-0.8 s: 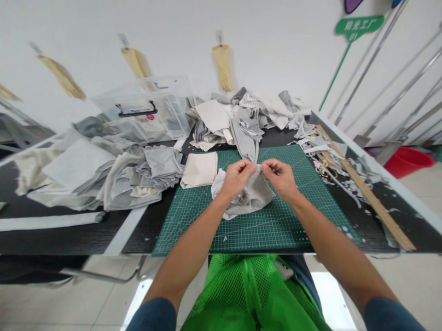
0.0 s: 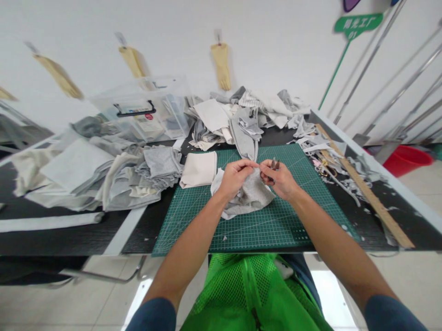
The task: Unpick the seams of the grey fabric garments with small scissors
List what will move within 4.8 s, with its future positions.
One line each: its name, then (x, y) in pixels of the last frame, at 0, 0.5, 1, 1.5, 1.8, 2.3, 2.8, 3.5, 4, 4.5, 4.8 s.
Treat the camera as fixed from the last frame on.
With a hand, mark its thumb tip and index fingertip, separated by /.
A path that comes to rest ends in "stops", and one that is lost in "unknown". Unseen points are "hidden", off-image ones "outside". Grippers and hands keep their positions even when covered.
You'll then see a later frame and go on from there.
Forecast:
small scissors: (274, 165) (259, 165) (260, 166) (261, 167) (262, 167) (262, 167) (277, 163) (271, 167) (269, 169) stops
left hand: (255, 169)/(257, 168) (254, 167)/(251, 161) (256, 169)/(252, 161) (257, 169)/(248, 158) (257, 169)/(248, 158) (257, 169)/(248, 158) (246, 161)/(246, 159) (244, 156)/(242, 157) (244, 165)/(235, 169) (239, 164)/(238, 160) (255, 177)/(245, 180)
right hand: (260, 168)/(262, 171) (257, 170)/(255, 158) (257, 170)/(253, 161) (258, 170)/(253, 162) (258, 169)/(254, 162) (259, 168)/(254, 163) (267, 159)/(263, 160) (258, 170)/(261, 172) (259, 170)/(260, 176) (256, 175)/(258, 176) (255, 173)/(257, 173)

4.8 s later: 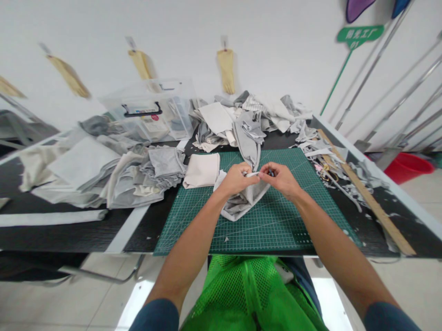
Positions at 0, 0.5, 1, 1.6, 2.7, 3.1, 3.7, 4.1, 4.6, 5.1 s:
small scissors: (271, 172) (272, 172) (273, 169) (274, 170) (273, 171) (270, 170) (261, 172) (257, 168) (263, 171) (263, 171)
left hand: (258, 180)/(248, 182) (246, 171)/(246, 162) (260, 173)/(254, 173) (262, 178)/(257, 168) (254, 172)/(256, 172) (258, 172)/(253, 168) (250, 166)/(245, 163) (253, 167)/(247, 164) stops
right hand: (258, 176)/(260, 175) (260, 176)/(260, 171) (259, 174)/(260, 168) (257, 175)/(260, 168) (259, 173)/(262, 171) (261, 173)/(261, 170) (254, 177)/(252, 163) (260, 171)/(256, 171) (258, 173)/(260, 166) (258, 173)/(258, 165)

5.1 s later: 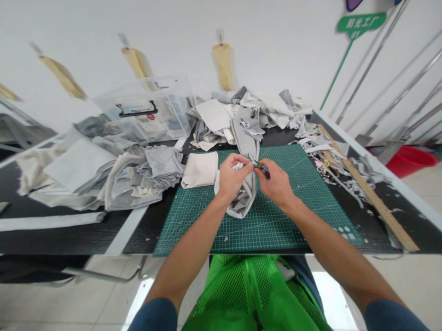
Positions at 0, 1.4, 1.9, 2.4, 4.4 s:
small scissors: (262, 169) (262, 168) (262, 169) (263, 169) (277, 166)
left hand: (252, 166)/(246, 163) (253, 165)/(246, 163) (253, 166)/(246, 162) (255, 166)/(247, 162) (241, 165)/(231, 154)
right hand: (257, 171)/(257, 164) (259, 170)/(258, 166) (258, 171)/(258, 167) (258, 171)/(256, 167) (272, 168)/(272, 164)

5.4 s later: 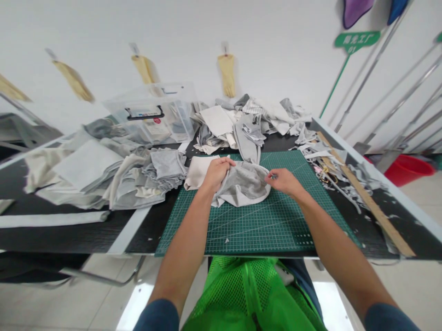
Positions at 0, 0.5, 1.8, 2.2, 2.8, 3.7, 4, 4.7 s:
small scissors: (273, 177) (287, 167) (275, 167) (277, 166) (238, 171) (252, 165) (260, 162) (256, 148)
light grey fabric piece: (242, 184) (243, 178) (255, 189) (240, 183) (221, 177) (205, 176) stops
long grey fabric piece: (249, 149) (249, 149) (249, 149) (249, 149) (249, 149) (245, 149) (246, 160) (243, 153)
left hand: (229, 170)/(234, 167) (222, 162)/(218, 155) (249, 166)/(247, 169) unknown
right hand: (265, 180)/(266, 182) (277, 168)/(280, 168) (265, 164)/(262, 166) (267, 163)/(265, 164) (229, 176)/(230, 173) (252, 171)/(250, 167) (255, 165)/(254, 168) (256, 150)/(254, 150)

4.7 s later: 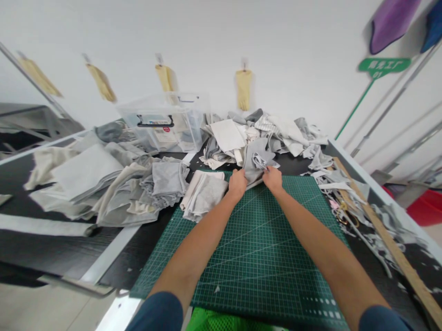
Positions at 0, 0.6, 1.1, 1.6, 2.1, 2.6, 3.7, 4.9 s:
small scissors: (266, 170) (289, 205) (290, 210) (291, 225) (295, 212) (294, 213) (307, 219) (318, 209)
grey fabric piece with white label: (258, 161) (273, 209) (270, 215) (272, 230) (273, 229) (273, 229) (287, 252) (282, 258)
long grey fabric piece: (251, 176) (258, 169) stops
left hand: (241, 178)/(245, 176) (266, 196)/(257, 192) (244, 197)/(247, 198) (247, 207)/(260, 200) (265, 215)/(267, 219) (263, 210)/(264, 215) (275, 222)/(275, 210) (259, 230)/(269, 201)
right hand: (266, 173)/(264, 171) (286, 210)/(281, 213) (284, 214)/(282, 216) (284, 232)/(277, 226) (289, 213)/(285, 209) (285, 214)/(290, 221) (298, 210)/(298, 216) (301, 209)/(302, 209)

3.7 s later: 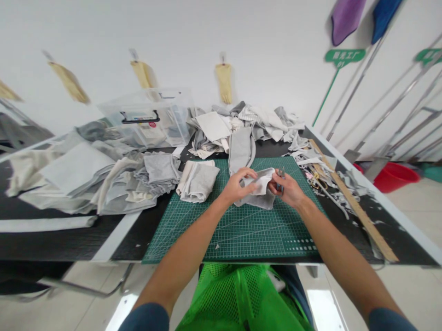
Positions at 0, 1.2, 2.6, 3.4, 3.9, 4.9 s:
small scissors: (281, 181) (290, 173) (273, 183) (280, 187) (276, 180) (275, 179)
grey fabric piece with white label: (259, 189) (258, 196) (255, 199) (255, 201) (253, 205) (250, 199)
left hand: (257, 188)/(257, 179) (245, 196)/(251, 174) (249, 174)/(249, 174) (240, 187)/(244, 185) (253, 194)/(256, 192) (260, 188)/(258, 187)
right hand: (273, 174)/(275, 181) (277, 175)/(279, 177) (266, 185)/(263, 180) (272, 192)/(278, 192) (268, 187)/(265, 179) (266, 181)/(266, 179)

